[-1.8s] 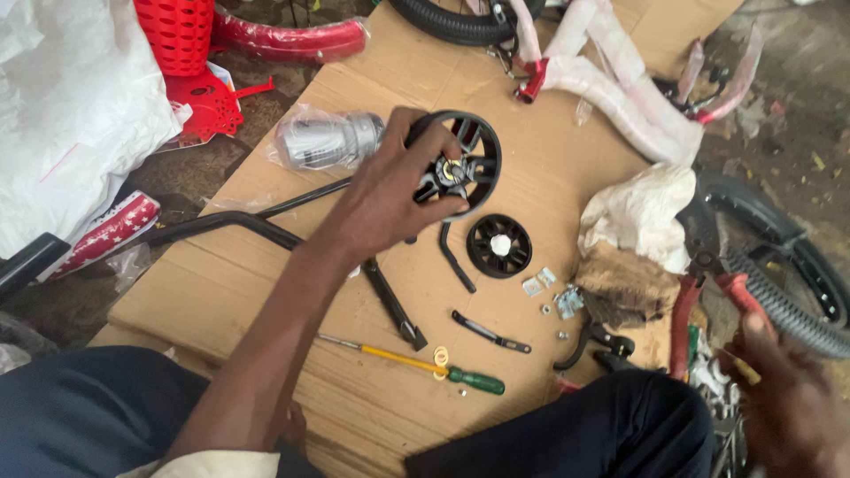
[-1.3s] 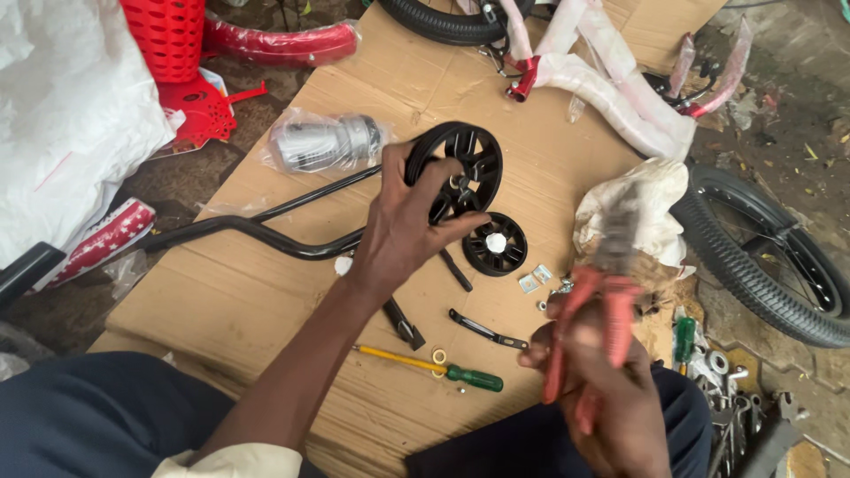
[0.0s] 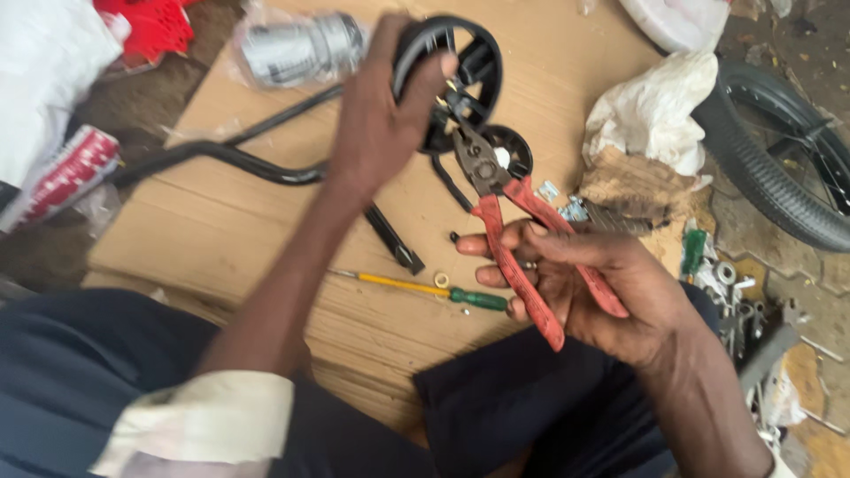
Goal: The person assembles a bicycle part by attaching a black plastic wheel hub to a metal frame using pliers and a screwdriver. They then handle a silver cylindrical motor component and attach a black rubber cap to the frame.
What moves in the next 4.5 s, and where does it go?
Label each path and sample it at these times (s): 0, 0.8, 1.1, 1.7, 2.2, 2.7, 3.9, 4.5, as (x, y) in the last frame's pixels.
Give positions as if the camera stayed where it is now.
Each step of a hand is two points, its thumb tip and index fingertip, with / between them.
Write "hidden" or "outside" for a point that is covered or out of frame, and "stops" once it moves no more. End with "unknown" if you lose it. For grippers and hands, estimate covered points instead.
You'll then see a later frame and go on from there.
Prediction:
black plastic training wheel: (449, 82) (472, 106) (477, 112) (485, 113) (478, 111) (458, 114) (467, 151) (422, 201)
red-handled pliers: (505, 202) (515, 202) (521, 202) (540, 198) (553, 179) (543, 209) (494, 253) (491, 300)
left hand: (456, 54)/(428, 38) (476, 100)/(449, 66) (480, 107)/(456, 83) (488, 106)/(467, 82) (481, 99)/(459, 72) (465, 91)/(447, 66) (477, 143)/(464, 128) (424, 88)/(431, 138)
right hand: (539, 234)/(495, 229) (555, 223)/(505, 229) (570, 198)/(504, 216) (534, 232)/(534, 252) (572, 236)/(571, 179) (546, 258)/(529, 252) (541, 265)/(507, 275) (514, 345)/(493, 348)

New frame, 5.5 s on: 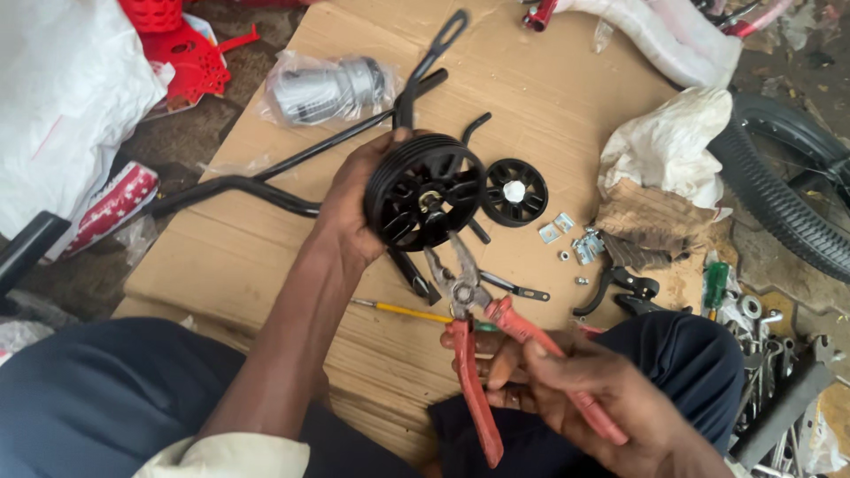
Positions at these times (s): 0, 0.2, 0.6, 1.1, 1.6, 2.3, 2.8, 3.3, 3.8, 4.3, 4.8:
black plastic training wheel: (426, 194) (428, 198) (437, 208) (440, 219) (439, 203) (426, 196) (428, 194) (407, 164) (331, 59) (376, 94) (419, 121)
red-handled pliers: (478, 316) (476, 300) (471, 297) (468, 307) (469, 308) (469, 280) (467, 279) (460, 259) (429, 205) stops
white plastic hub cap: (349, 219) (349, 219) (349, 219) (349, 219) (349, 219) (349, 219) (349, 219) (349, 219) (349, 219) (347, 254) (445, 146)
bent black metal wheel rod: (428, 64) (435, 62) (450, 78) (455, 95) (449, 77) (419, 74) (421, 78) (372, 50) hidden hidden hidden
left hand: (403, 128)/(422, 137) (411, 127)/(436, 140) (431, 133)/(451, 149) (437, 149)/(450, 164) (423, 138)/(446, 145) (425, 123)/(426, 149) (423, 126)/(427, 153) (381, 92)/(393, 110) outside (323, 15)/(371, 28) (377, 61)/(418, 74)
right hand: (535, 347)/(493, 348) (549, 325)/(527, 376) (544, 307)/(498, 336) (524, 327)/(457, 328) (511, 344)/(446, 328) (519, 298)/(463, 319) (514, 289)/(485, 323) (496, 289)/(460, 276) (385, 250)/(384, 230) (353, 264)/(344, 245) (436, 164)/(450, 131)

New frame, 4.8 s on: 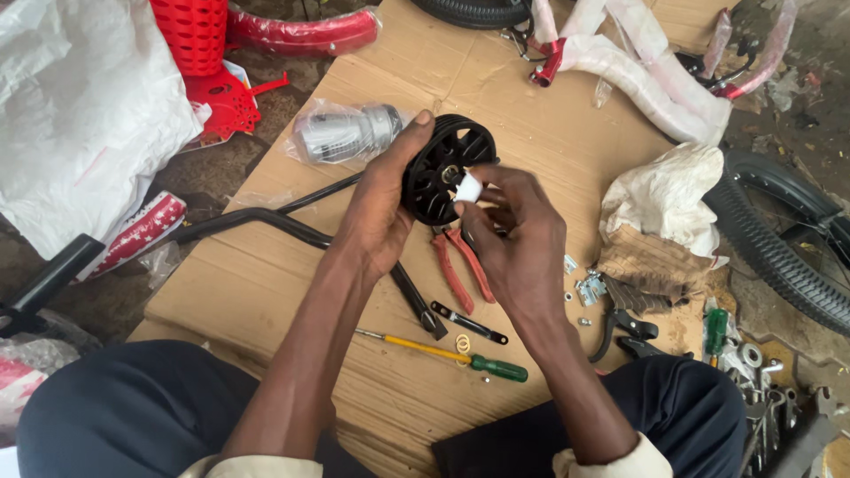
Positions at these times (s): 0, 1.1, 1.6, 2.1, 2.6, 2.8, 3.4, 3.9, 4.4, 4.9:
black plastic training wheel: (449, 169) (458, 170) (459, 165) (458, 177) (450, 155) (417, 140) (210, 42) hidden hidden hidden
white plastic hub cap: (467, 190) (465, 178) (469, 187) (461, 198) (449, 175) (427, 157) (206, 56) hidden hidden hidden
bent black metal wheel rod: hidden hidden hidden hidden hidden hidden (278, 149) (172, 154) stops
dirty brown rag: (651, 272) (651, 272) (651, 272) (651, 272) (651, 272) (651, 272) (651, 272) (636, 256) (632, 253) (591, 245)
off-white cloth bag: (663, 199) (663, 199) (663, 199) (663, 199) (663, 199) (663, 199) (663, 199) (660, 189) (669, 187) (672, 175)
left hand: (419, 119)/(450, 130) (441, 128)/(462, 139) (481, 221)/(479, 170) (483, 216)/(461, 179) (474, 184)/(455, 147) (424, 143)/(412, 124) (144, 5)/(168, 10) (236, 88)/(190, 92) (438, 227)/(444, 221) (457, 257)/(455, 248)
right hand: (462, 205)/(475, 177) (459, 194)/(475, 175) (479, 198)/(482, 179) (473, 212)/(483, 154) (454, 189)/(472, 135) (463, 164)/(471, 126) (500, 214)/(513, 193) (643, 230)/(664, 223) (629, 261)/(670, 235) (553, 260)/(582, 209)

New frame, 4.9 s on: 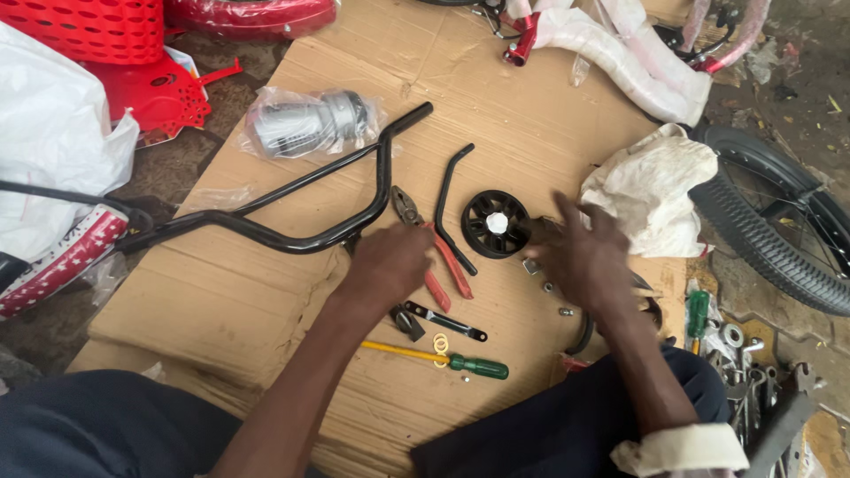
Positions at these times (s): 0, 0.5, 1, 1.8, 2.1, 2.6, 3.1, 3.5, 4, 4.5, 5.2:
black plastic training wheel: (497, 223) (434, 225) (381, 166) (384, 181) (503, 146) (443, 139) (520, 120) (472, 144) (520, 131) (418, 115) (425, 263)
yellow screwdriver with green handle: (428, 356) (428, 356) (416, 348) (455, 249) hidden hidden hidden hidden hidden (431, 243) (502, 239)
white plastic hub cap: (497, 223) (454, 221) hidden hidden hidden hidden hidden (462, 147) (493, 123) hidden hidden
dirty brown rag: (564, 252) (595, 280) stops
left hand: (426, 261)/(425, 250) (408, 160)/(445, 201) (361, 143)/(360, 138) (407, 161)/(414, 129) (538, 215)/(524, 119) (496, 212)/(473, 129) (550, 221)/(509, 117) (533, 214)/(496, 107) (540, 224)/(505, 142) (458, 148)/(394, 131) (435, 211)/(445, 234)
right hand: (531, 258)/(561, 202) (470, 261)/(492, 187) (446, 361)/(439, 343) (485, 283)/(479, 262) (457, 287)/(450, 281) (428, 269)/(427, 240) (436, 269)/(422, 249) (436, 280)/(421, 255) (438, 283)/(420, 251) (452, 278)/(438, 259) (491, 271)/(488, 262)

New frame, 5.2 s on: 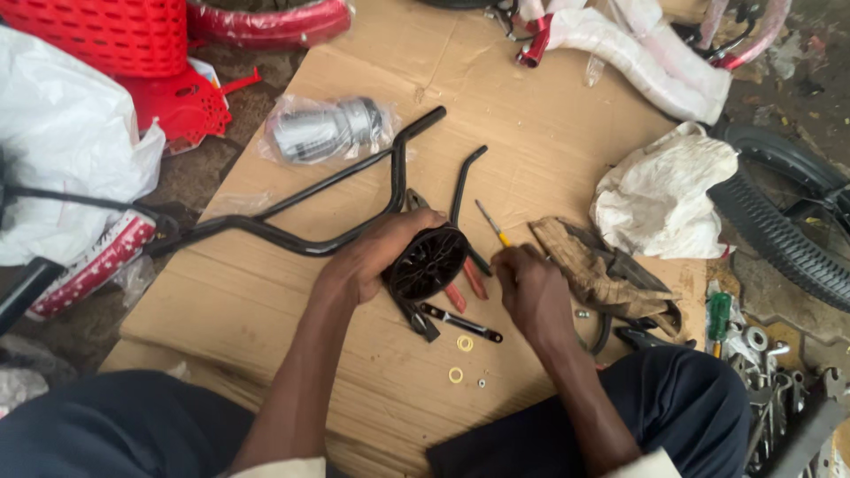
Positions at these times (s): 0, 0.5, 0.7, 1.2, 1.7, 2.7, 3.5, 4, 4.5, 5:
black plastic training wheel: (426, 263) (406, 290) (406, 290) (406, 290) (406, 290) (465, 228) (531, 218) (481, 234) (482, 233) (426, 161)
yellow screwdriver with green handle: (503, 239) (496, 254) (492, 262) stops
bent black metal wheel rod: (457, 202) (464, 196) (391, 157) (376, 220) (470, 226) (378, 169) (475, 218) (449, 229) (458, 237) (374, 244)
brass washer: (465, 343) (465, 343) (465, 343) (460, 326) (512, 222) (424, 137) (505, 218) hidden hidden hidden
brass washer: (465, 345) (465, 345) (465, 345) (461, 328) (465, 303) stops
left hand: (437, 213)/(448, 235) (448, 184)/(419, 179) (410, 148)/(404, 134) (430, 192)/(421, 211) (462, 224)/(460, 236) (408, 137)/(412, 150) (487, 215)/(487, 224) (449, 219)/(448, 232) (436, 251)/(445, 245) (408, 165)/(423, 181)
right hand: (495, 271)/(491, 263) (486, 261)/(482, 245) (460, 312)/(451, 288) (467, 328)/(462, 320) (520, 220)/(519, 212) (470, 251)/(481, 196) (530, 222)/(510, 197) (495, 280)/(508, 177) (518, 241)/(471, 213) (486, 354)/(482, 351)

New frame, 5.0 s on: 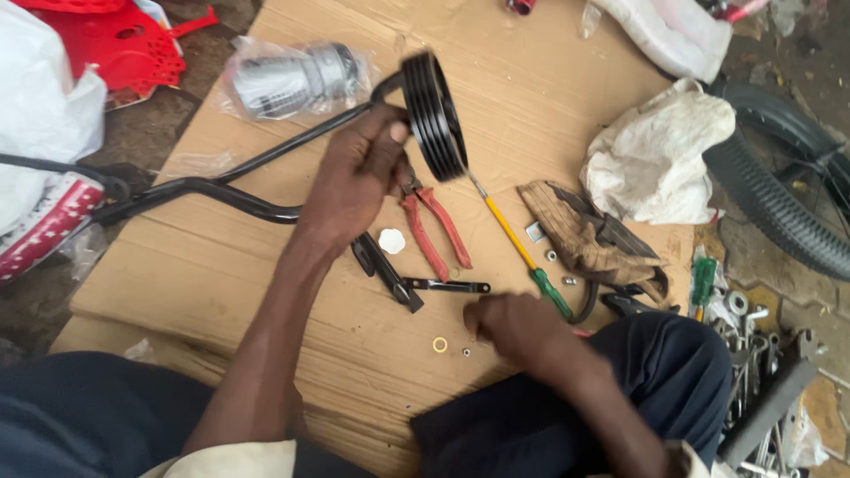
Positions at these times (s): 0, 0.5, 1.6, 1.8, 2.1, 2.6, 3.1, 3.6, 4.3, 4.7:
black plastic training wheel: (434, 117) (459, 156) (463, 142) (470, 148) (457, 133) (470, 161) (472, 165) (477, 169) (477, 174) (455, 189)
bent black metal wheel rod: (368, 219) (414, 169) (397, 206) (405, 206) (392, 213) hidden hidden hidden hidden hidden
brass washer: (440, 345) (440, 345) (440, 345) (445, 343) (457, 298) (492, 165) (480, 182) (482, 182) (486, 180) (458, 196)
thin metal cotter pin: hidden hidden hidden hidden hidden (494, 169) (500, 166) (505, 162) (481, 177) (467, 184)
left hand: (404, 124)/(420, 143) (464, 181)/(450, 178) (444, 184)/(468, 120) (451, 194)/(475, 131) (437, 181)/(467, 97) (451, 202)/(471, 161) (458, 201)/(447, 124) (467, 202)/(478, 168) (466, 203)/(480, 166) (440, 147)/(455, 174)
right hand: (483, 330)/(479, 326) (484, 315)/(477, 305) (458, 332)/(452, 320) (455, 348)/(449, 337) (464, 291)/(458, 290) (498, 183)/(505, 174) (521, 177)/(533, 159) (523, 154)/(530, 144) (511, 162)/(517, 145) (484, 174)/(484, 166)

